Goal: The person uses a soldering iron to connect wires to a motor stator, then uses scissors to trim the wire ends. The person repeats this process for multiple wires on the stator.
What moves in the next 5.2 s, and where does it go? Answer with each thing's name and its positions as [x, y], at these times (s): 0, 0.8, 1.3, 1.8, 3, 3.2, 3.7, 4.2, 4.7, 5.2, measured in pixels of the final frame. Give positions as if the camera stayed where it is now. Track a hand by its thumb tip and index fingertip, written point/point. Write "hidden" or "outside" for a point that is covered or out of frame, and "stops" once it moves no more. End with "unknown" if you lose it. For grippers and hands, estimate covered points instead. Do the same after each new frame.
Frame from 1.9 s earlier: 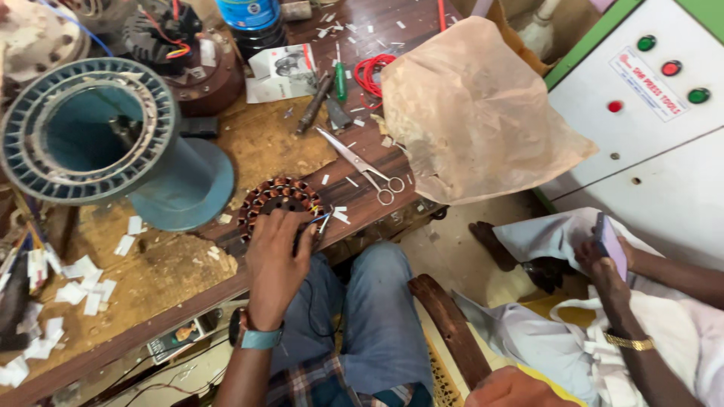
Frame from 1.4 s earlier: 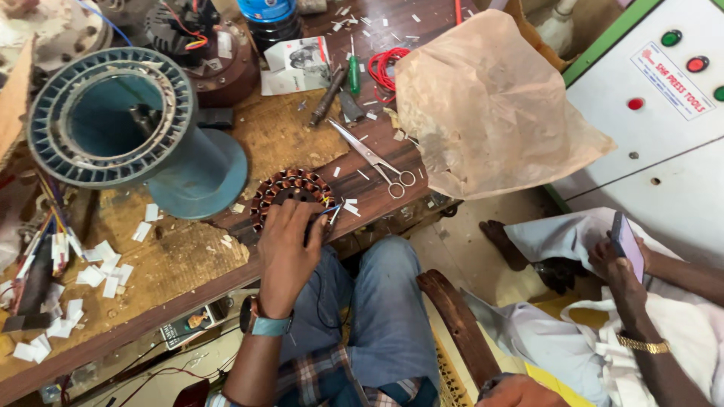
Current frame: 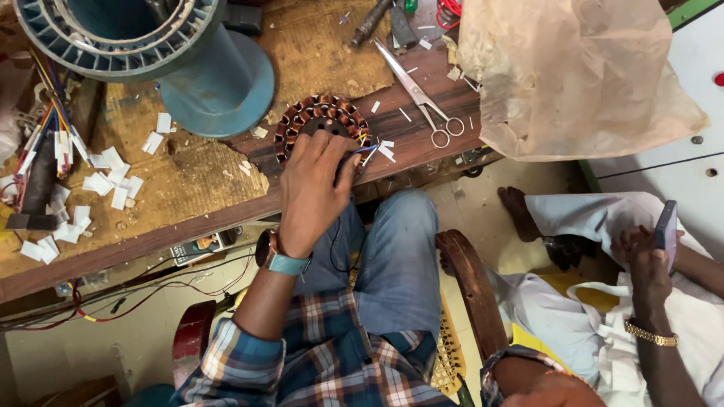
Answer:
right hand: [626, 233]/[606, 237] [626, 234]/[612, 235] [613, 236]/[604, 234] [594, 250]/[585, 241] [391, 141]/[392, 135] [395, 137]/[394, 137] [408, 199]/[400, 205] [451, 134]/[433, 132] [639, 209]/[623, 206] [613, 198]/[600, 197]

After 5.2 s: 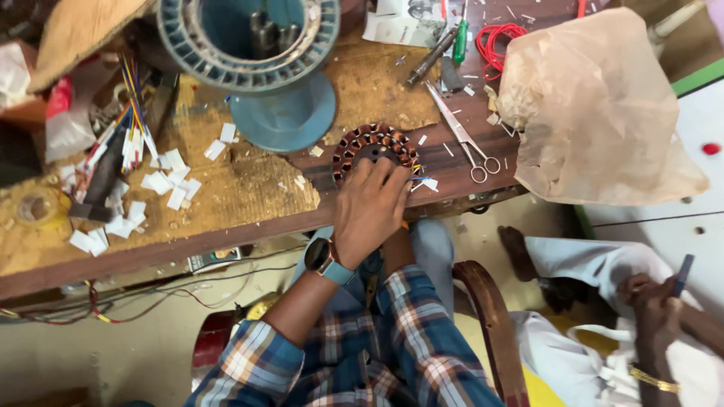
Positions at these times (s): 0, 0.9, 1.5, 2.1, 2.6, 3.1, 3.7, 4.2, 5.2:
yellow-taped soldering tool with red lead: hidden [461, 216] [482, 220] [508, 225] [481, 177] [475, 169] [461, 183] [455, 183] [452, 184]
left hand: [407, 187]/[404, 178] [408, 189]/[404, 180] [408, 189]/[405, 177] [410, 190]/[408, 179] [426, 190]/[418, 182] stops
right hand: [628, 246]/[616, 244] [482, 203]/[477, 187] [391, 162]/[379, 147] [511, 234]/[505, 211] [485, 177]/[473, 166] [478, 173]/[471, 166] [464, 180]/[459, 175] [459, 182]/[455, 179] [457, 185]/[453, 185]

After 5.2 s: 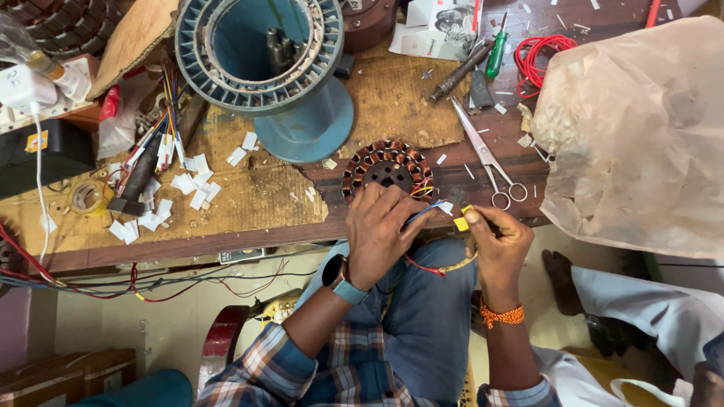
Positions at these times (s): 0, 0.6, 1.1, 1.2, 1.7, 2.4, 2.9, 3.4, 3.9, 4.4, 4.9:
yellow-taped soldering tool with red lead: [465, 210] [464, 212] [463, 213] [463, 212] [464, 212] [478, 197] [479, 190] [478, 191] [478, 218] [470, 219] [465, 214]
right hand: [470, 213]/[468, 212] [469, 211]/[466, 209] [467, 212]/[465, 210] [468, 211]/[464, 209] [470, 211]/[468, 211] [482, 197]/[479, 192] [488, 190]/[478, 191] [486, 190]/[479, 187] [482, 218]/[479, 216] [473, 221]/[471, 220] [469, 214]/[467, 212]

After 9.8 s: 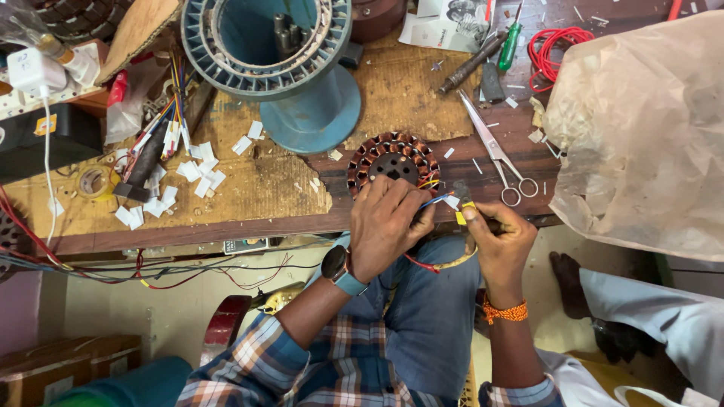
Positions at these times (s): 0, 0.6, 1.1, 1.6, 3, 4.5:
yellow-taped soldering tool with red lead: [466, 206] [467, 207] [467, 207] [468, 207] [541, 230] hidden
blue stator lead wire: [436, 199] [436, 200] [437, 199] [438, 200] [439, 201] [423, 207]
left hand: [430, 206]/[425, 196] [433, 208]/[428, 196] [432, 206]/[427, 194] [434, 207]/[429, 195] [428, 215]/[426, 197] [394, 267]/[436, 240]
right hand: [469, 210]/[468, 207] [470, 211]/[469, 209] [468, 210]/[467, 208] [470, 210]/[469, 209] [541, 239]/[546, 225] [460, 270]/[456, 254]

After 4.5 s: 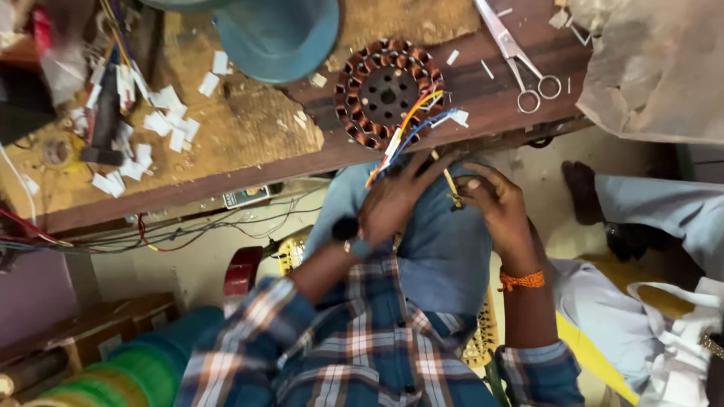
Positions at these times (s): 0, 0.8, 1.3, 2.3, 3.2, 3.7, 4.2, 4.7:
blue stator lead wire: [428, 122] [428, 122] [428, 122] [445, 121] [447, 122] [442, 121] stops
left hand: [404, 191]/[445, 156] [450, 117]/[452, 97] [423, 225]/[425, 208] [438, 130]/[438, 113] [435, 130]/[436, 108] [434, 130]/[434, 112] [430, 136]/[423, 118] [433, 125]/[430, 118]
right hand: [473, 185]/[467, 169] [561, 167]/[554, 160] [540, 168]/[532, 160] [532, 178]/[528, 169] [507, 101]/[500, 100] [519, 115]/[518, 110] [533, 170]/[529, 167] [520, 186]/[516, 181]

